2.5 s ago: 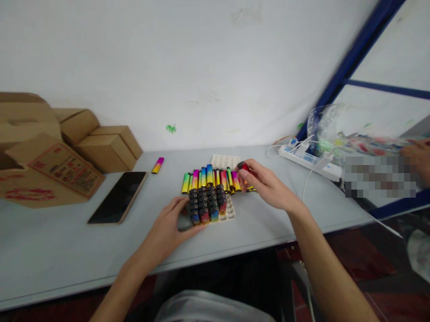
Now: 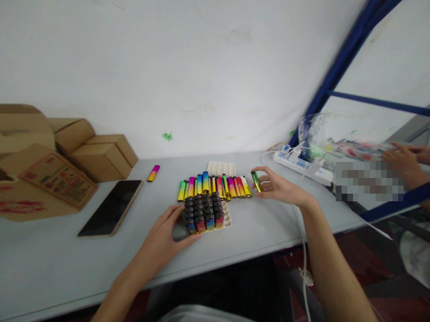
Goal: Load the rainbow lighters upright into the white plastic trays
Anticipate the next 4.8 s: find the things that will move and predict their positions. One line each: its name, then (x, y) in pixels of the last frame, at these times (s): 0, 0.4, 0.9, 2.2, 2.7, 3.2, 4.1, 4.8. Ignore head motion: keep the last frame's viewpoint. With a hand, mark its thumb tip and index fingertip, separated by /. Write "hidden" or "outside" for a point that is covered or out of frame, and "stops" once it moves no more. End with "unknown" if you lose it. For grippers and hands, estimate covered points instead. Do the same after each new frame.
green and gold lighter: (257, 182) (243, 184) (247, 177) (229, 192) (227, 199) (227, 201) (225, 204) (225, 204)
silver and gold lighter: (246, 185) (246, 185) (246, 185) (246, 185) (246, 185) (246, 185) (253, 182) (256, 177)
right hand: (256, 195)/(252, 175) (238, 193)/(234, 182) (235, 174)/(245, 188) (226, 195)/(227, 197) (224, 199)/(234, 203) (224, 202)/(227, 204) (250, 197)/(246, 172) (252, 185)/(249, 175)

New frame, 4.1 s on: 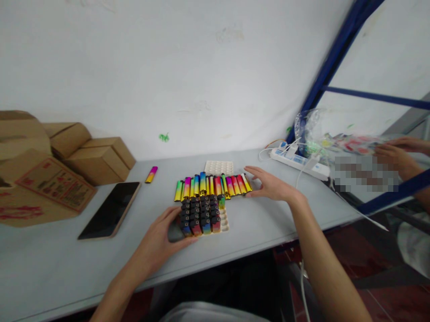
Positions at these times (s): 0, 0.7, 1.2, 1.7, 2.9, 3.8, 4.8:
silver and gold lighter: (249, 180) (252, 175) (242, 175) (246, 173) (245, 173) (227, 204) (222, 206)
right hand: (248, 195)/(243, 170) (249, 182)/(246, 173) (239, 179)/(235, 175) (243, 163)/(246, 182) (243, 163)/(244, 180) (227, 205)/(229, 200) (253, 193)/(248, 171)

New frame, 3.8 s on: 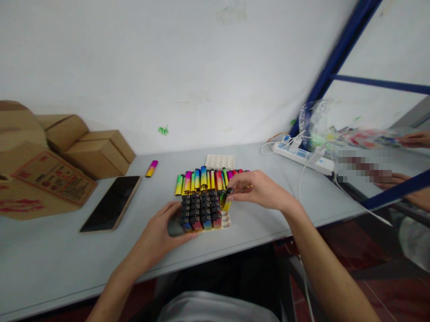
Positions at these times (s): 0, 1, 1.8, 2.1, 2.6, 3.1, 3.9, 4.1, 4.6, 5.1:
purple and gold lighter: (249, 179) (249, 179) (249, 173) (246, 173) (254, 165) (251, 168) (241, 177) (237, 189) (227, 200) (226, 201)
right hand: (227, 200)/(230, 194) (254, 188)/(249, 165) (246, 176)/(240, 158) (241, 175)/(238, 178) (241, 161)/(252, 176) (237, 164)/(248, 178) (237, 176)/(237, 181) (232, 193)/(235, 197) (226, 206)/(228, 198) (227, 205)/(228, 199)

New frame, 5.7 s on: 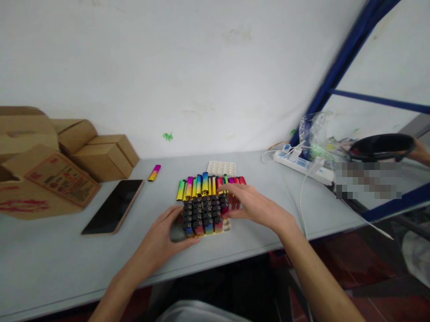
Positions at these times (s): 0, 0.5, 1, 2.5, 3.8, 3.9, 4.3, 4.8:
red and gold lighter: (243, 181) (243, 181) (246, 185) (252, 180) (232, 218) (230, 217) (230, 218) (226, 215)
right hand: (225, 217)/(219, 194) (248, 187)/(244, 177) (243, 197)/(239, 180) (237, 177)/(246, 189) (234, 217)/(229, 212) (232, 219)/(228, 214) (232, 220)/(229, 217) (230, 219)/(229, 207)

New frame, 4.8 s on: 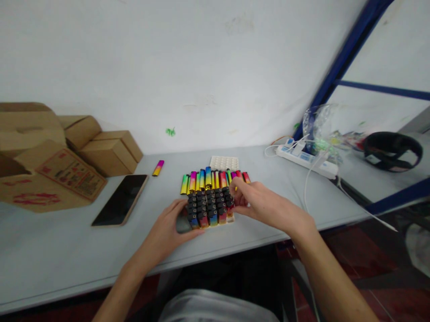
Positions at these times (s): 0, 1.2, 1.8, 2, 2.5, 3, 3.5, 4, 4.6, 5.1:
red and gold lighter: (247, 178) (249, 176) (249, 170) (255, 171) (254, 172) (248, 167) (238, 217) (231, 214) (232, 215) (231, 219)
right hand: (234, 211)/(232, 200) (247, 178)/(241, 164) (246, 163)/(248, 179) (250, 160)/(257, 178) (249, 160)/(256, 179) (248, 163)/(235, 169) (241, 215)/(237, 210) (235, 214)/(232, 208) (234, 227)/(229, 185) (228, 228)/(218, 182)

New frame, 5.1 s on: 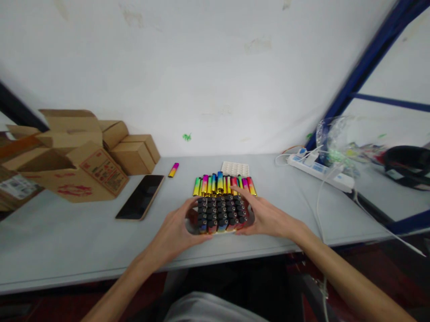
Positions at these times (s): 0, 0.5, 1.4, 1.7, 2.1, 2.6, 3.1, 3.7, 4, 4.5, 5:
white plastic tray of lighters: (222, 222) (202, 160) (204, 164) stops
empty white plastic tray: (235, 169) (235, 169) (232, 167) (235, 159) (227, 215) stops
red and gold lighter: (232, 224) (208, 155) (210, 159) stops
red and gold lighter: (242, 223) (214, 154) (215, 158) stops
green and gold lighter: (240, 182) (240, 182) (240, 182) (240, 182) (240, 182) (240, 182) (242, 179) (248, 181) (249, 180) (246, 183) (228, 187)
left hand: (209, 232)/(203, 198) (199, 168)/(195, 151) (195, 161)/(189, 145) (198, 172)/(195, 161) (216, 241)/(214, 205) (217, 233)/(216, 206) (215, 226)/(213, 204) (216, 227)/(214, 208) (214, 226)/(210, 205) (210, 228)/(203, 211) (214, 230)/(200, 220)
right hand: (238, 232)/(230, 186) (216, 168)/(210, 141) (234, 175)/(229, 155) (237, 170)/(232, 148) (232, 233)/(216, 204) (242, 200)/(236, 173) (243, 185)/(238, 177) (245, 181)/(239, 180) (236, 176)/(245, 190) (234, 180)/(242, 193) (224, 189)/(223, 196)

